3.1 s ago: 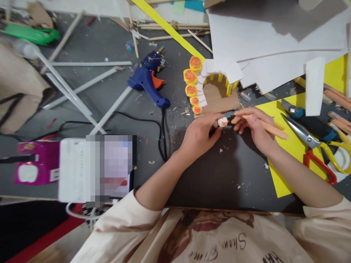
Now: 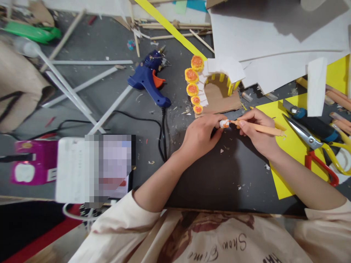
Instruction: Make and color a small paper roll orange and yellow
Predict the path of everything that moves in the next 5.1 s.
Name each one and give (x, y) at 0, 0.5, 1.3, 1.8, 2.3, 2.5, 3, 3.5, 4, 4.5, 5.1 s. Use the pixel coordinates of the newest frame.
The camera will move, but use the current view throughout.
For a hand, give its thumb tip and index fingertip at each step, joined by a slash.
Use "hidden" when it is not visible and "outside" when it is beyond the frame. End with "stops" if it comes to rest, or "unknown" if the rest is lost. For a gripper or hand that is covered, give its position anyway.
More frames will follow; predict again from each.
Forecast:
orange marker: (258, 128) (255, 130) (257, 128) (256, 129) (256, 129) (256, 130) (257, 129) (257, 128) (258, 128) (265, 127) (264, 127)
right hand: (238, 122)/(239, 125) (234, 124)/(237, 128) (236, 121)/(238, 125) (237, 122)/(238, 126) (236, 123)/(238, 128) (236, 123)/(238, 128) (236, 122)/(240, 129) (236, 122)/(240, 127) (237, 121)/(240, 126) (250, 116)/(236, 114) (253, 118)/(239, 113)

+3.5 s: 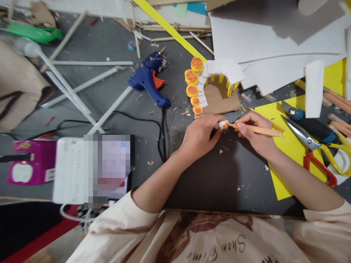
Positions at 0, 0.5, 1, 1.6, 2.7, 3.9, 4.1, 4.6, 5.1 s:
orange marker: (256, 129) (257, 129) (264, 128) (262, 128) (256, 133) (258, 134) (258, 134) (255, 134) (255, 133)
left hand: (219, 128)/(225, 122) (219, 128)/(225, 123) (219, 130)/(221, 124) (218, 131)/(222, 126) stops
right hand: (235, 123)/(239, 128) (236, 122)/(239, 127) (249, 117)/(236, 116) (252, 120)/(238, 115) (232, 128)/(229, 130) stops

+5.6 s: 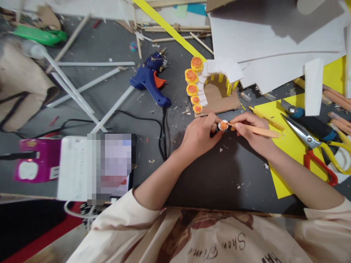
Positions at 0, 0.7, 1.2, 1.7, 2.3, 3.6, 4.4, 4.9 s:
orange marker: (254, 129) (254, 130) (258, 129) (257, 132) (255, 133) (256, 131) (257, 131) (259, 134)
right hand: (233, 124)/(230, 127) (233, 125)/(230, 130) (235, 123)/(233, 128) (233, 127)/(234, 128) (231, 129)/(233, 131) (232, 126)/(234, 131) (234, 125)/(235, 129) (249, 126)/(237, 123)

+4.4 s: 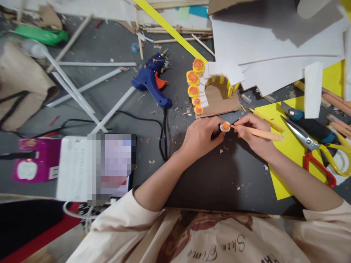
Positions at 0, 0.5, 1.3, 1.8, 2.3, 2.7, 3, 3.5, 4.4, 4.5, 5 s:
orange marker: (257, 133) (259, 136) (252, 111) stops
yellow marker: (268, 121) (268, 121) (244, 141) (251, 126) (255, 134) (254, 134) stops
right hand: (234, 127)/(236, 131) (249, 128)/(237, 125) (240, 132)/(229, 134) (248, 123)/(249, 118) (234, 129)/(235, 126) (231, 130)/(234, 130) (231, 130)/(234, 130) (230, 131)/(233, 131) (231, 131)/(235, 131) (232, 130)/(235, 131) (232, 129)/(233, 129)

